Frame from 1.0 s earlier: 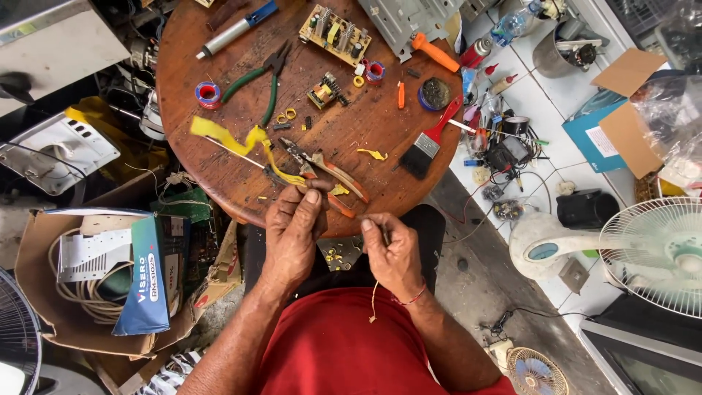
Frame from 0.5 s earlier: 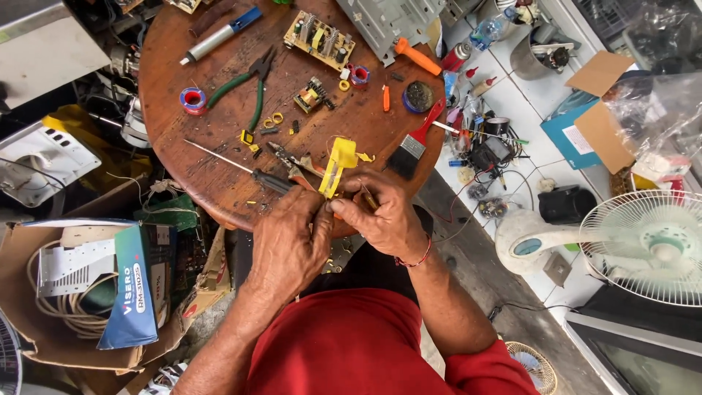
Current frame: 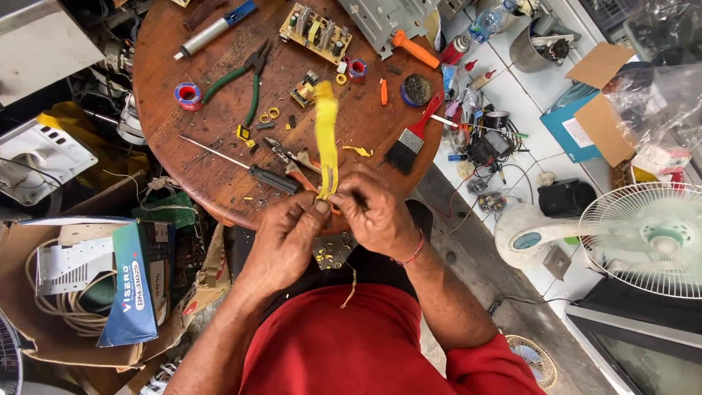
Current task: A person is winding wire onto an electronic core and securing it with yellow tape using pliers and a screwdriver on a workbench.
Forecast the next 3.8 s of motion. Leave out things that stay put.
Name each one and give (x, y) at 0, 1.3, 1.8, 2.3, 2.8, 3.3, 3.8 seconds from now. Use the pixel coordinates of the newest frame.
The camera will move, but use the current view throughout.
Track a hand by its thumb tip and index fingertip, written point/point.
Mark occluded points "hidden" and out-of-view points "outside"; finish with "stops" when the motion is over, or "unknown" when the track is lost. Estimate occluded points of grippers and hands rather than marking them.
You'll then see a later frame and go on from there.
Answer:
yellow tape strip: (326, 134) (306, 158) (286, 162) (294, 169) (295, 182) (309, 190) (384, 115)
thin copper wire: (353, 279) (307, 274) (303, 279) (279, 278) (276, 274) (268, 308) (273, 288)
left hand: (320, 206)/(327, 231) (331, 200)/(343, 225) (331, 202)/(338, 225) (316, 204)/(330, 220) (322, 208)/(336, 227) (328, 231)/(331, 247) (307, 231)/(313, 251)
right hand: (335, 191)/(341, 200) (340, 190)/(332, 187) (339, 193)/(333, 191) (342, 197)/(335, 192) (334, 203)/(331, 202) (354, 174)/(354, 169) (407, 139)/(408, 137)

